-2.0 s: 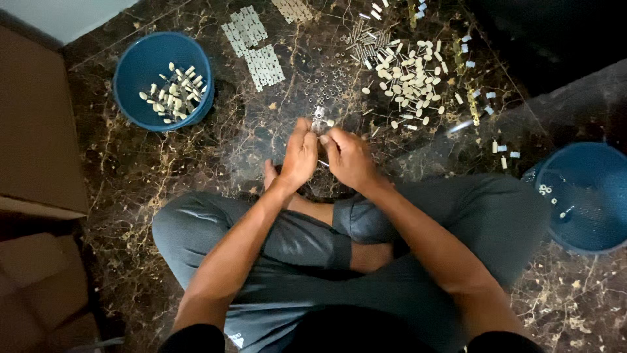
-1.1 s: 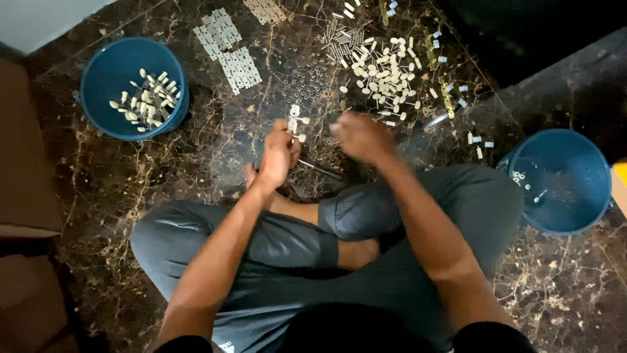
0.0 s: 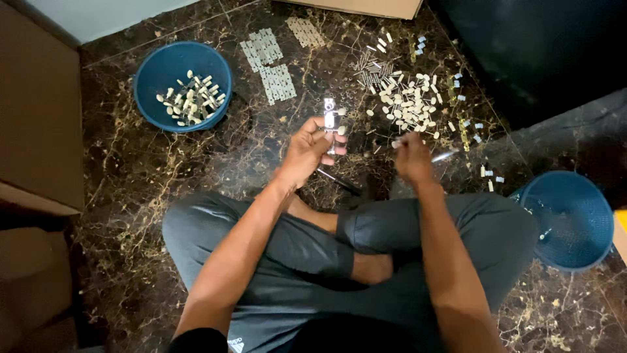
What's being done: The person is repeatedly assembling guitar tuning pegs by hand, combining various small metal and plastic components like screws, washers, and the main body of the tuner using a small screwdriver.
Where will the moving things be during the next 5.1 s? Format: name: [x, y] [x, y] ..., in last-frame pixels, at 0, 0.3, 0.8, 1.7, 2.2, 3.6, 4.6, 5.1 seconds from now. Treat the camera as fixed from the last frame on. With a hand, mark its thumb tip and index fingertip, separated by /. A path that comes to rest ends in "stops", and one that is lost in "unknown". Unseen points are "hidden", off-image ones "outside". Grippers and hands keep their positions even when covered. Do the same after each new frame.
metal tuner plate with white pegs: [330, 123] [341, 137] [346, 142] [340, 155] [337, 160] [315, 136] stops
left hand: [331, 134]/[334, 124] [346, 149]/[341, 131] [352, 155]/[349, 136] [346, 163]/[349, 157] [345, 171]/[344, 163] [323, 145]/[319, 142] stops
right hand: [401, 152]/[400, 146] [353, 146]/[354, 137] [345, 151]/[348, 140] [349, 158]/[344, 151] [342, 165]/[337, 155] [351, 122]/[347, 116] [347, 116]/[345, 112] [344, 117]/[343, 110]

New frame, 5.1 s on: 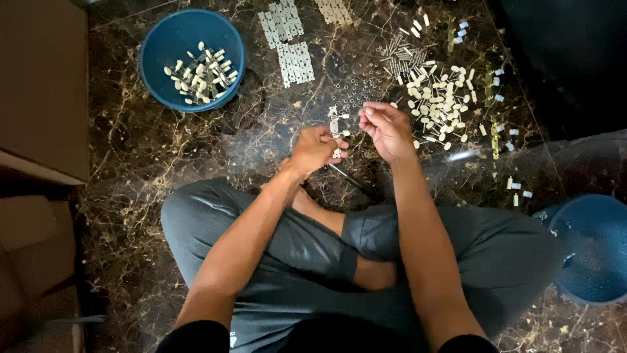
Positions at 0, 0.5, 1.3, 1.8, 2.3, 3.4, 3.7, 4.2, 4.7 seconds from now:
tiny metal screw: [363, 107] [373, 108] [366, 111] [340, 122] [336, 126] hidden hidden hidden hidden
right hand: [365, 110]/[365, 102] [378, 117]/[377, 106] [373, 116]/[368, 106] [344, 128]/[340, 122] [343, 130]/[335, 128] [344, 128]/[337, 130] [341, 125]/[336, 126] stops

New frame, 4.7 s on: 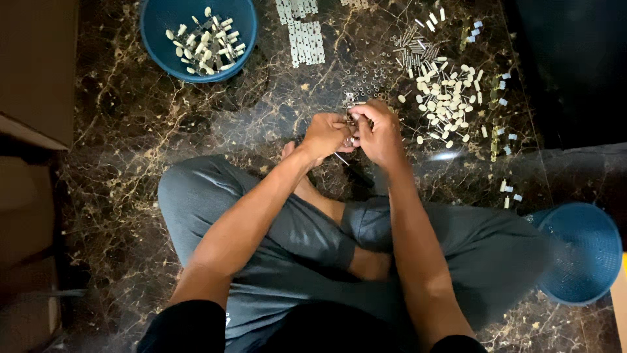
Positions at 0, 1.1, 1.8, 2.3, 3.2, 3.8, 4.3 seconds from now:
small black-handled screwdriver: [355, 171] [362, 159] [372, 112] [369, 112] [366, 114] [367, 113] [360, 117]
right hand: [357, 113]/[351, 112] [368, 168]/[363, 158] [399, 114]/[381, 114] [393, 113]/[378, 109] [388, 113]/[378, 114] [388, 113]/[377, 113] [383, 116]/[378, 114]

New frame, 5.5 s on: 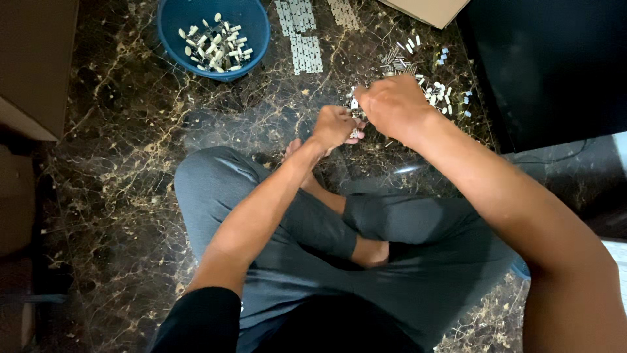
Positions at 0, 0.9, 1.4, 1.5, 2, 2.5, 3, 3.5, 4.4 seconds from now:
metal tuner plate with white pegs: [355, 113] [353, 107] [332, 77] [329, 76] [323, 73] stops
left hand: [363, 121]/[352, 116] [357, 112]/[357, 112] [339, 89]/[341, 84] [336, 88]/[337, 81] [334, 80]/[317, 69] stops
right hand: [371, 106]/[381, 116] [369, 94]/[368, 99] [351, 79]/[348, 89] [351, 84]/[347, 89] [365, 74]/[369, 88] [362, 80]/[358, 80] [367, 82]/[360, 83] [368, 78]/[366, 83] [358, 89]/[360, 86]

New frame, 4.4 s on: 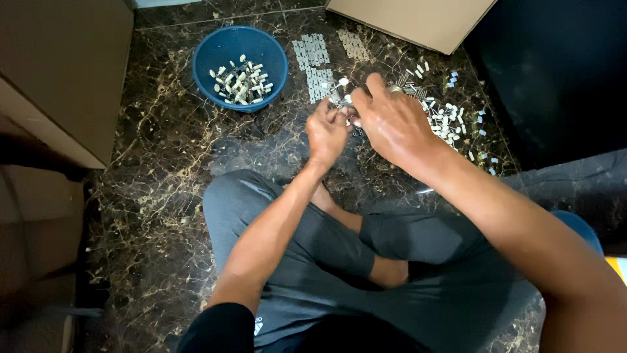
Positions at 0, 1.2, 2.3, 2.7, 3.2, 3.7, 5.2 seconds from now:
metal tuner plate with white pegs: [336, 100] [335, 101] [335, 104] [335, 103] [335, 105] [339, 106] [343, 159]
small black-handled screwdriver: hidden hidden hidden [351, 113] [352, 115] [356, 123] [400, 132]
left hand: [342, 109]/[328, 99] [342, 110]/[328, 99] [338, 118]/[322, 105] [337, 116]/[319, 102] [339, 117]/[320, 99] [337, 121]/[325, 100] [351, 168]/[346, 144]
right hand: [364, 113]/[366, 111] [372, 112]/[363, 113] [361, 128]/[358, 134] [359, 121]/[358, 128] [365, 126]/[351, 125] [368, 126]/[356, 126] [392, 154]/[395, 138]

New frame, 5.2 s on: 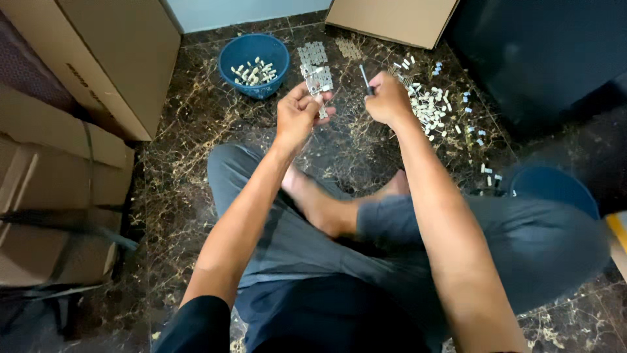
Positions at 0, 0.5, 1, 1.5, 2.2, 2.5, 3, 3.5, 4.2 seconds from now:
metal tuner plate with white pegs: [315, 92] [316, 98] [317, 106] [340, 121] [339, 123] [339, 119] [340, 123] [342, 123] [338, 133]
small black-handled screwdriver: [367, 83] [350, 149] [332, 141] [352, 147] [352, 147] [352, 147] hidden hidden hidden
white-knobbed tuning peg: hidden hidden hidden hidden [435, 135] [432, 140] [351, 123] [350, 128] [346, 137]
left hand: [320, 97]/[317, 82] [321, 101]/[318, 93] [321, 112]/[321, 104] [342, 126]/[343, 118] [341, 130]/[342, 120] [338, 129]/[341, 114] [342, 130]/[345, 118] [343, 129]/[346, 119] [338, 138]/[340, 129]
right hand: [363, 102]/[366, 91] [355, 154]/[351, 151] [337, 150]/[335, 143] [412, 132]/[416, 141] [433, 138]/[438, 143] [434, 143]/[439, 144] [353, 123]/[348, 118] [353, 127]/[347, 123] [348, 134]/[336, 128]

